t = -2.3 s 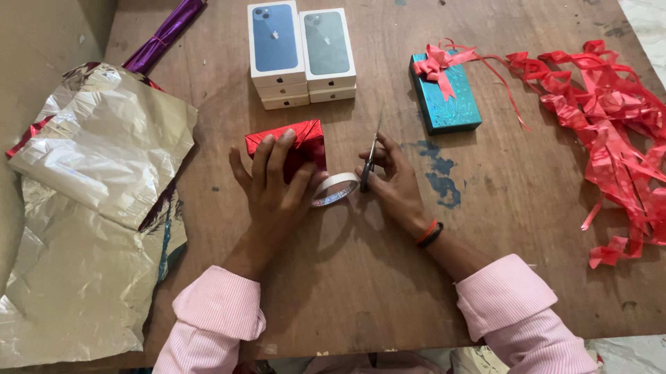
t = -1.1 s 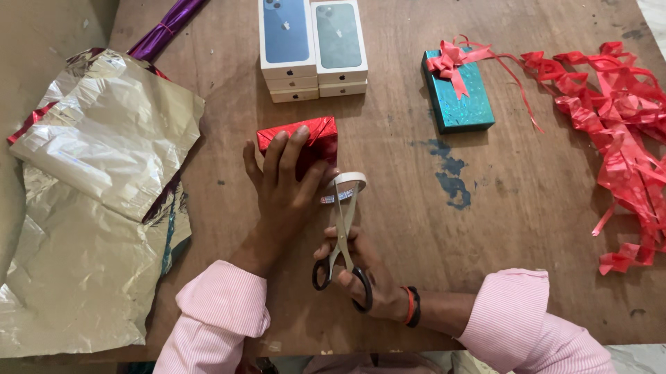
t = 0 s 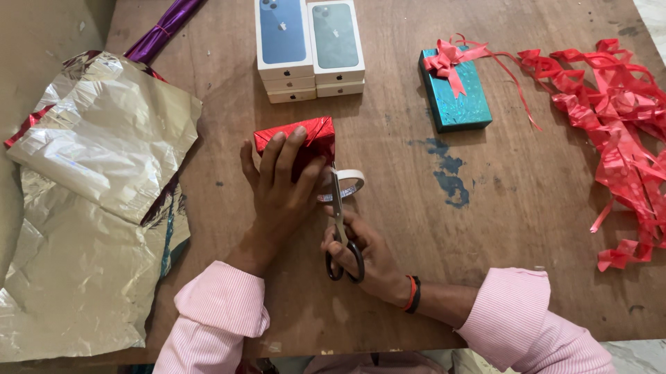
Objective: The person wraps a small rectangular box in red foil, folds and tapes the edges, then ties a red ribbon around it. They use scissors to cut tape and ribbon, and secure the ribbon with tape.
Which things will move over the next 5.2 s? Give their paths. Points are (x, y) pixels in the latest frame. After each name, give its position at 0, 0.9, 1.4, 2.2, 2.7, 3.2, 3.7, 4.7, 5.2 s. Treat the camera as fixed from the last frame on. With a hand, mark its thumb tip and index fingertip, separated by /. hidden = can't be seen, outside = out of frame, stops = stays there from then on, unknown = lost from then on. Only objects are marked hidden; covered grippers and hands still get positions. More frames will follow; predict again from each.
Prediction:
black-handled scissors: (340, 231) (362, 200) (407, 155) (419, 142) (420, 139) (413, 154) (410, 146) (399, 155) (398, 158)
roll of clear tape: (341, 185) (359, 184) (374, 177) (383, 163) stops
left hand: (328, 167)/(317, 160) (320, 166)/(319, 158) (320, 164)/(319, 159) (324, 166)/(319, 162) (327, 167)/(316, 163) (331, 169)/(316, 164) (345, 178)/(318, 166) (347, 181)/(318, 164) (340, 171)/(321, 163)
right hand: (334, 246)/(328, 209) (369, 195)/(363, 180) (386, 159)/(399, 153) (402, 147)/(414, 140) (410, 157)/(417, 122) (430, 178)/(407, 143) (422, 166)/(414, 134) (423, 171)/(403, 144) (422, 173)/(410, 153)

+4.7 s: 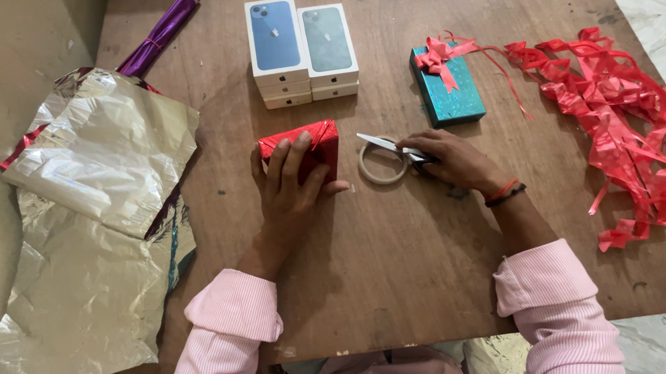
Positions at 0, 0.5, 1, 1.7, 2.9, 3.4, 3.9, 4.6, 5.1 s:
red foil-wrapped box: (304, 150) (306, 149) (306, 150) (305, 150) (306, 150) (308, 155) (309, 164) stops
black-handled scissors: (403, 152) (402, 155) (414, 159) stops
left hand: (350, 181)/(320, 167) (342, 172)/(323, 165) (333, 171)/(324, 168) (354, 187)/(322, 165) (331, 170)/(319, 169) (311, 169)/(307, 165) (300, 163)/(293, 144) (303, 162)/(302, 152) (302, 162)/(302, 153)
right hand: (422, 168)/(400, 143) (421, 170)/(407, 150) (415, 146)/(414, 124) (357, 190)/(361, 174) (383, 166)/(384, 129) (352, 133)/(326, 108) (360, 125)/(329, 119) (340, 159)/(333, 137) (324, 164)/(328, 139)

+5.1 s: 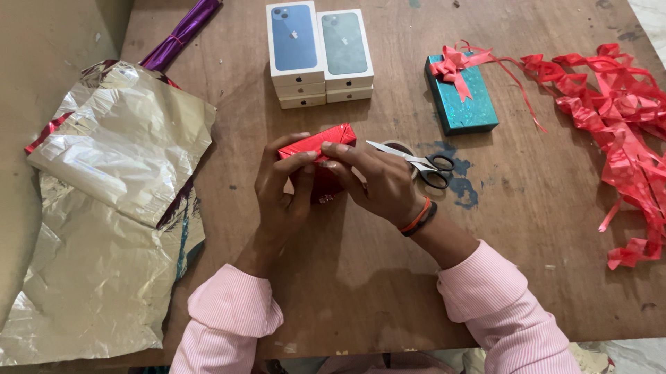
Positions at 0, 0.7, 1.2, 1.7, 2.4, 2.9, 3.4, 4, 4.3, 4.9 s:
red foil-wrapped box: (319, 162) (320, 161) (319, 162) (319, 161) (319, 161) (321, 162) (327, 162) (333, 152) (337, 149) (326, 153)
left hand: (309, 161)/(309, 152) (310, 162)/(312, 153) (310, 161)/(312, 152) (310, 162)/(310, 152) (310, 160)/(309, 152) (313, 161)/(312, 153) (316, 163)/(311, 150) (333, 175)/(313, 148) (316, 173)/(311, 147) (327, 172)/(332, 152)
right hand: (330, 164)/(335, 140) (340, 166)/(334, 152) (341, 168)/(328, 153) (345, 167)/(327, 153) (331, 176)/(325, 163) (320, 191)/(324, 151) (359, 173)/(363, 143) (356, 174)/(363, 147) (340, 203)/(346, 192) (351, 183)/(346, 158)

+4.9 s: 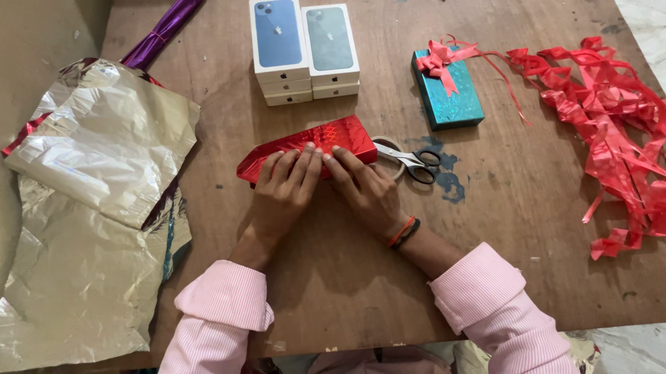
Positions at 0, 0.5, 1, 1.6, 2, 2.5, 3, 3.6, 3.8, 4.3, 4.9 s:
red foil-wrapped box: (310, 149) (326, 130) (314, 158) (301, 150) (295, 150) stops
left hand: (311, 168)/(316, 148) (343, 203)/(328, 202) (306, 169)/(283, 143) (300, 166)/(306, 149) (293, 163)/(301, 143) (290, 167)/(294, 142) (291, 163)/(295, 144) (297, 164)/(305, 150) stops
right hand: (335, 179)/(329, 154) (359, 151)/(369, 126) (340, 170)/(344, 142) (345, 169)/(354, 153) (338, 184)/(340, 171) (330, 192)/(338, 161) (360, 160)/(372, 131) (362, 154)/(364, 146) (359, 153)/(377, 130) (348, 167)/(352, 158) (347, 169)/(353, 159)

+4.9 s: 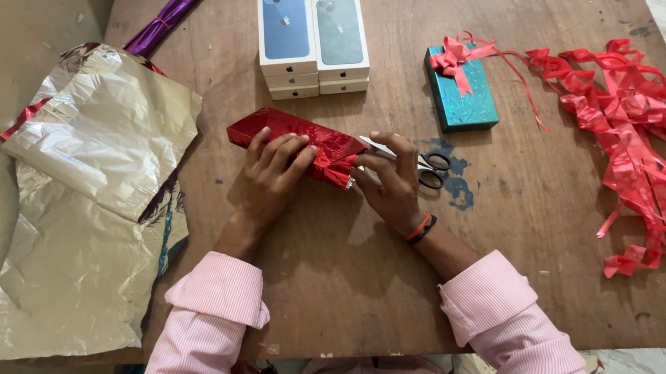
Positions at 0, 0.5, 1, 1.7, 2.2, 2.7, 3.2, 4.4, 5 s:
left hand: (300, 161)/(311, 146) (300, 161)/(312, 145) (301, 162)/(314, 147) (302, 163)/(313, 149) (298, 159)/(306, 145) (292, 157)/(301, 140) (292, 155)/(300, 137) (291, 155)/(303, 137) (308, 173)/(322, 146)
right hand: (353, 169)/(359, 159) (355, 172)/(357, 167) (354, 168)/(364, 163) (362, 157)/(380, 122) (367, 147)/(370, 156) (371, 147)/(378, 135) (373, 148)/(374, 145) (354, 166)/(358, 158) (339, 181)/(357, 163)

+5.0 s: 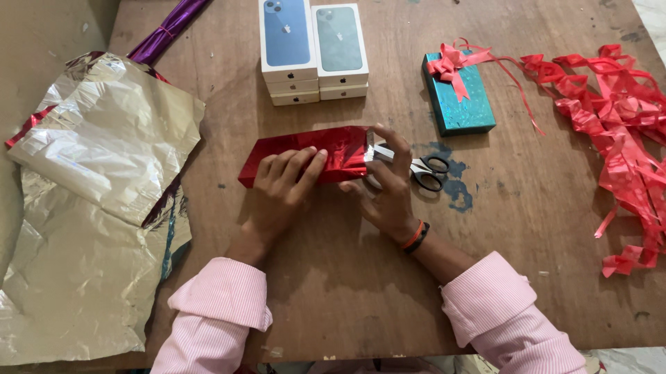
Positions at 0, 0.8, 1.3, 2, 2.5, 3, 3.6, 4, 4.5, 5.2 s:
red foil-wrapped box: (307, 155) (308, 164) (311, 166) (308, 171) (332, 175) (329, 169) stops
left hand: (308, 178)/(322, 150) (321, 177)/(328, 154) (323, 180)/(331, 157) (338, 190)/(357, 179) (322, 190)/(316, 185) (312, 183)/(295, 161) (319, 177)/(303, 157) (317, 180)/(303, 160) (316, 177)/(305, 156) (345, 180)/(344, 167)
right hand: (338, 184)/(355, 167) (347, 176)/(359, 169) (352, 172)/(367, 172) (358, 168)/(359, 163) (406, 147)/(394, 133) (361, 183)/(370, 162) (364, 180)/(371, 150) (361, 183)/(366, 156) (362, 176)/(356, 160) (360, 178)/(352, 163)

